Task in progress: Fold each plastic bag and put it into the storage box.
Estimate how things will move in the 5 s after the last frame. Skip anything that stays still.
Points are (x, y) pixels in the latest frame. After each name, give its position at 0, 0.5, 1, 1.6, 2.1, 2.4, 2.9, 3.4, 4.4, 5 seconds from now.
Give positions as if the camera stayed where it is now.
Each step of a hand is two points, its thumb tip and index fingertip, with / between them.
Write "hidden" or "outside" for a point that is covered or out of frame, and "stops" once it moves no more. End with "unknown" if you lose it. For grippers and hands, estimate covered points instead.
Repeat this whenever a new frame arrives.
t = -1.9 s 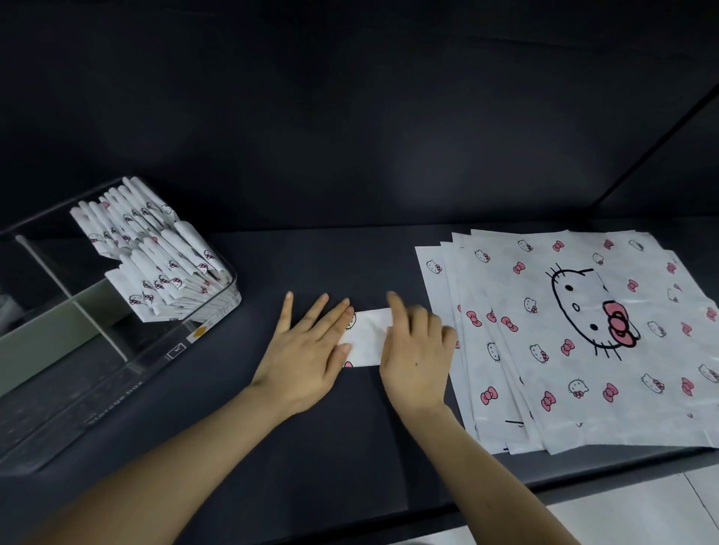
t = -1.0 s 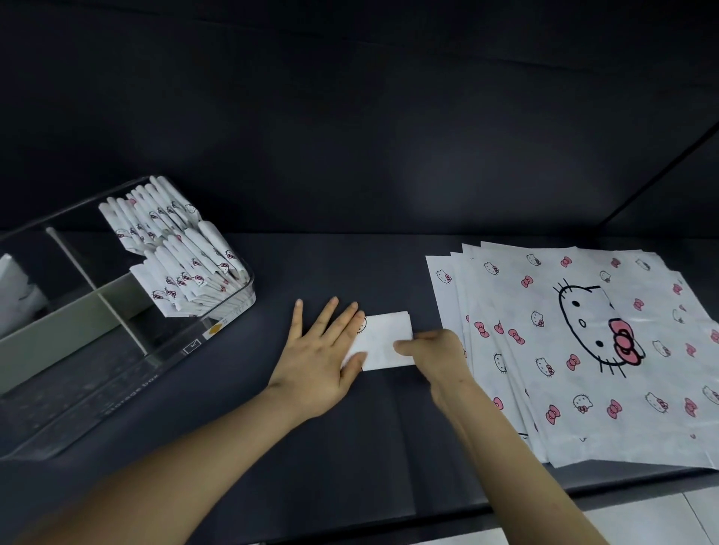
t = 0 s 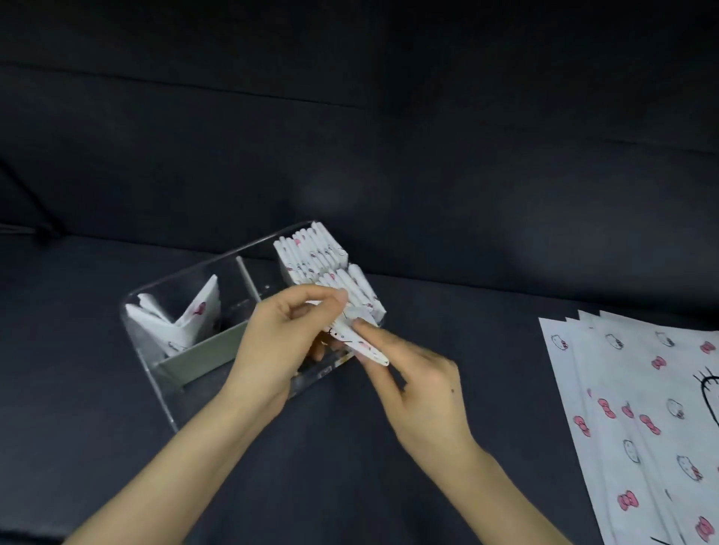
white Hello Kitty plastic bag: (354, 335) (287, 274) (228, 310) (192, 328) (217, 321) (231, 325) (225, 305) stops
white Hello Kitty plastic bag: (680, 421) (680, 421) (680, 421) (680, 421) (680, 421) (680, 421) (680, 421) outside outside (661, 507)
left hand: (346, 293)/(352, 299) (209, 295)/(193, 308) (152, 312)/(137, 285) (133, 348)/(140, 286) (103, 305)/(100, 281) (196, 300)/(210, 281) (440, 424)/(438, 396) (448, 424)/(441, 392) (482, 425)/(463, 371) (394, 408)/(398, 410)
right hand: (361, 347)/(356, 313) (271, 254)/(259, 260) (194, 302)/(196, 292) (153, 339)/(160, 307) (169, 328)/(181, 299) (226, 329)/(221, 305) (580, 441)/(612, 440) (670, 484)/(661, 476) (669, 464)/(662, 469) (636, 462)/(685, 497)

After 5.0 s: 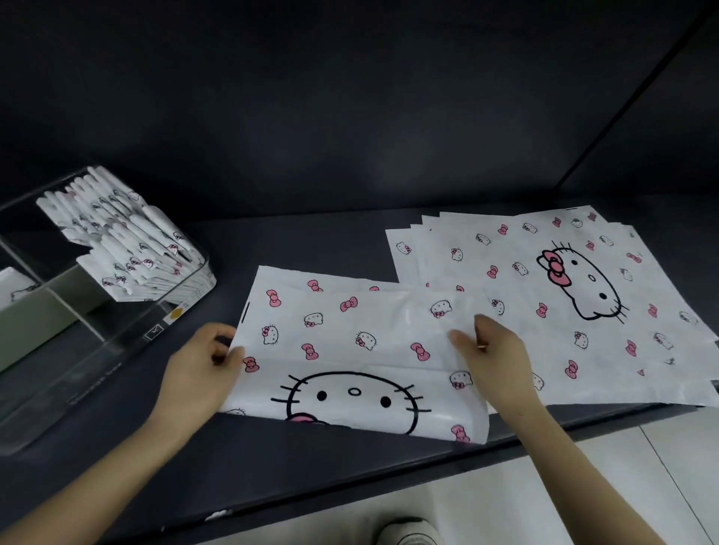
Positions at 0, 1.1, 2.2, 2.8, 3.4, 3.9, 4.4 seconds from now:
white Hello Kitty plastic bag: (357, 354) (342, 349) (340, 338) (330, 298) (336, 292) (339, 292) (353, 295)
left hand: (239, 348)/(242, 349) (324, 385)/(312, 333) (254, 359)/(276, 340) (254, 288)/(248, 292) (274, 291)/(259, 265) (325, 309)/(310, 269) (324, 310)/(313, 269)
right hand: (455, 332)/(483, 347) (387, 349)/(400, 318) (400, 354)/(402, 365) (432, 301)/(440, 316) (436, 285)/(445, 296) (438, 290)/(460, 274) (410, 316)/(411, 282)

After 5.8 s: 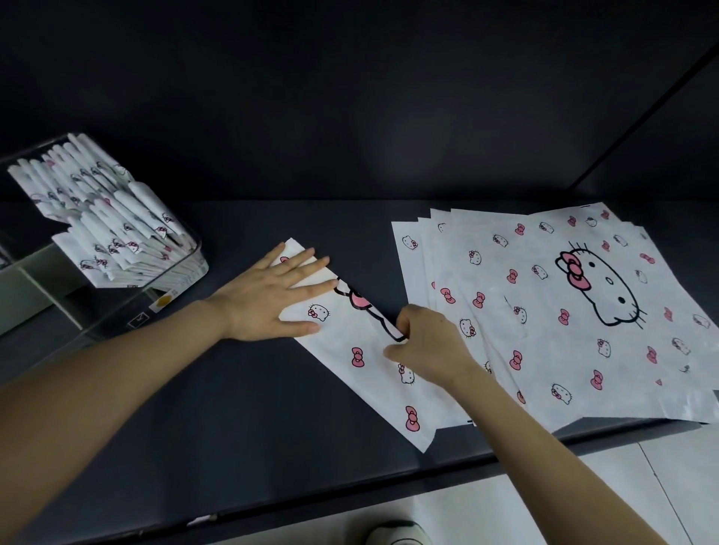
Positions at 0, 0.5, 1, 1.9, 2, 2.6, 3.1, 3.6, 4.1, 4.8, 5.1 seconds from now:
white Hello Kitty plastic bag: (359, 340) (344, 358) (336, 305) (322, 310) (317, 317) (311, 322) (314, 323) (312, 324) (310, 339) (314, 316) (312, 317)
left hand: (319, 323)/(338, 276) (323, 374)/(341, 333) (313, 335)/(307, 372) (299, 343)/(283, 369) (289, 339)/(281, 333) (307, 331)/(311, 310) (321, 342)/(317, 309) (328, 372)/(326, 303) (297, 405)/(309, 343) (280, 318)/(281, 329) (279, 321)/(271, 288)
right hand: (392, 345)/(400, 334) (377, 383)/(374, 366) (407, 300)/(381, 317) (360, 326)/(361, 342) (357, 325)/(361, 344) (352, 322)/(365, 352) (337, 337)/(359, 329) (366, 350)/(366, 322) (349, 355)/(352, 359) (339, 313)/(342, 328) (343, 297)/(349, 323)

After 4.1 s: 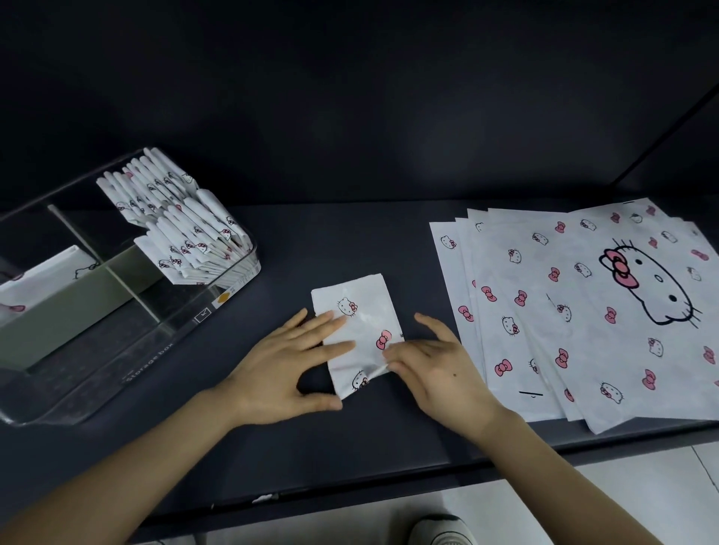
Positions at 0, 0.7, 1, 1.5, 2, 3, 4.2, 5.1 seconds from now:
white Hello Kitty plastic bag: (49, 275) (49, 275) (49, 275) (49, 275) (49, 275) (49, 275) (56, 273) outside
white Hello Kitty plastic bag: (357, 334) (362, 313) (360, 314) (361, 320) (355, 324) (357, 320) (110, 191) (10, 285)
left hand: (348, 395)/(355, 338) (329, 314)/(331, 323) (327, 317)/(319, 286) (348, 316)/(346, 295) (343, 323)/(337, 299) (341, 332)/(336, 300) (22, 254)/(30, 274) outside
right hand: (395, 349)/(396, 353) (383, 310)/(386, 324) (386, 295)/(392, 319) (383, 295)/(394, 319) (360, 311)/(362, 277) (383, 314)/(385, 303) (60, 162)/(24, 143) outside

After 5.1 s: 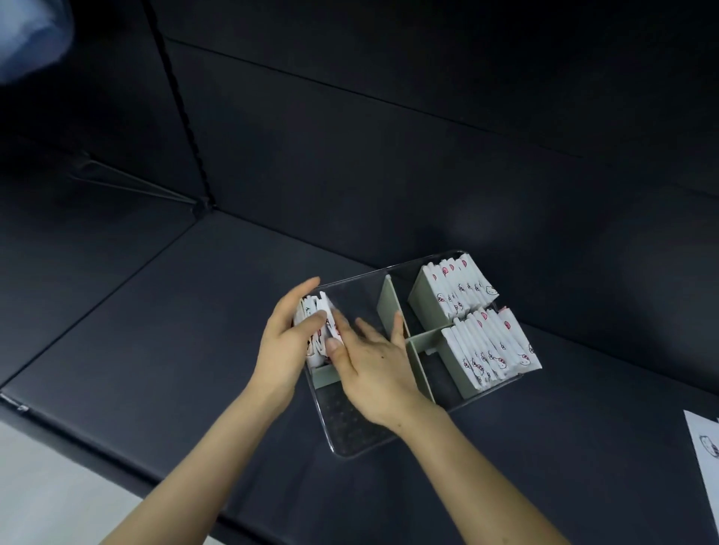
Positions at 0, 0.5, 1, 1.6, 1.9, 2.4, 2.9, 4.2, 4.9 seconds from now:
white Hello Kitty plastic bag: (315, 324) (319, 325) (342, 312) (342, 312) hidden hidden hidden hidden hidden
white Hello Kitty plastic bag: (329, 318) (334, 321) (368, 316) stops
left hand: (322, 318)/(324, 280) (319, 311)/(323, 278) (478, 377)/(482, 363) (566, 486)/(546, 453) (587, 497)/(556, 455) outside/(684, 494) (566, 461)/(550, 476) outside/(611, 502) outside/(610, 517)
right hand: (333, 333)/(333, 303) (329, 340)/(340, 297) (534, 404)/(522, 372) outside outside outside outside outside outside

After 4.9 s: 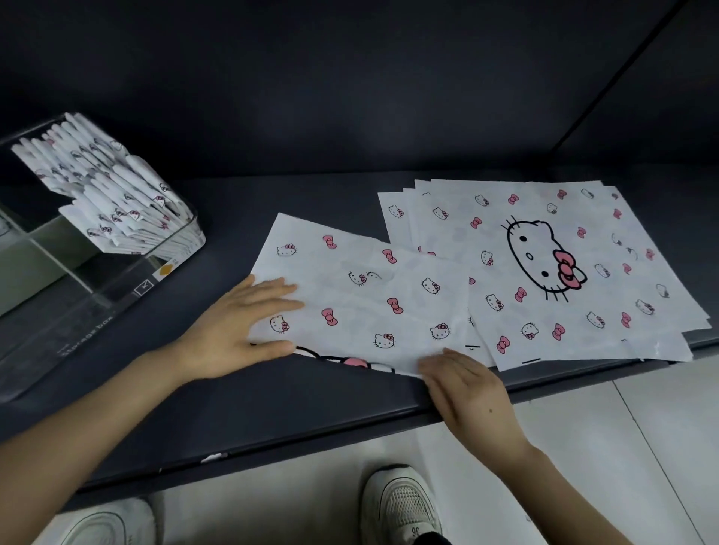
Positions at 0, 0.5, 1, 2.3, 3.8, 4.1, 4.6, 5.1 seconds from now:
white Hello Kitty plastic bag: (362, 301) (364, 272) (357, 256) (368, 253) (323, 245) (321, 264) (305, 260) (298, 259)
left hand: (298, 343)/(307, 300) (269, 265)/(280, 273) (267, 240)/(259, 258) (339, 284)/(330, 236) (308, 274)/(326, 278) (307, 292)/(299, 263) (296, 293)/(287, 261) (283, 242)/(269, 231)
right hand: (427, 371)/(421, 373) (444, 315)/(441, 305) (450, 262)/(454, 265) (432, 290)/(434, 259) (360, 273)/(367, 292) (359, 282)/(363, 297) (354, 265)/(350, 269) (345, 263)/(340, 267)

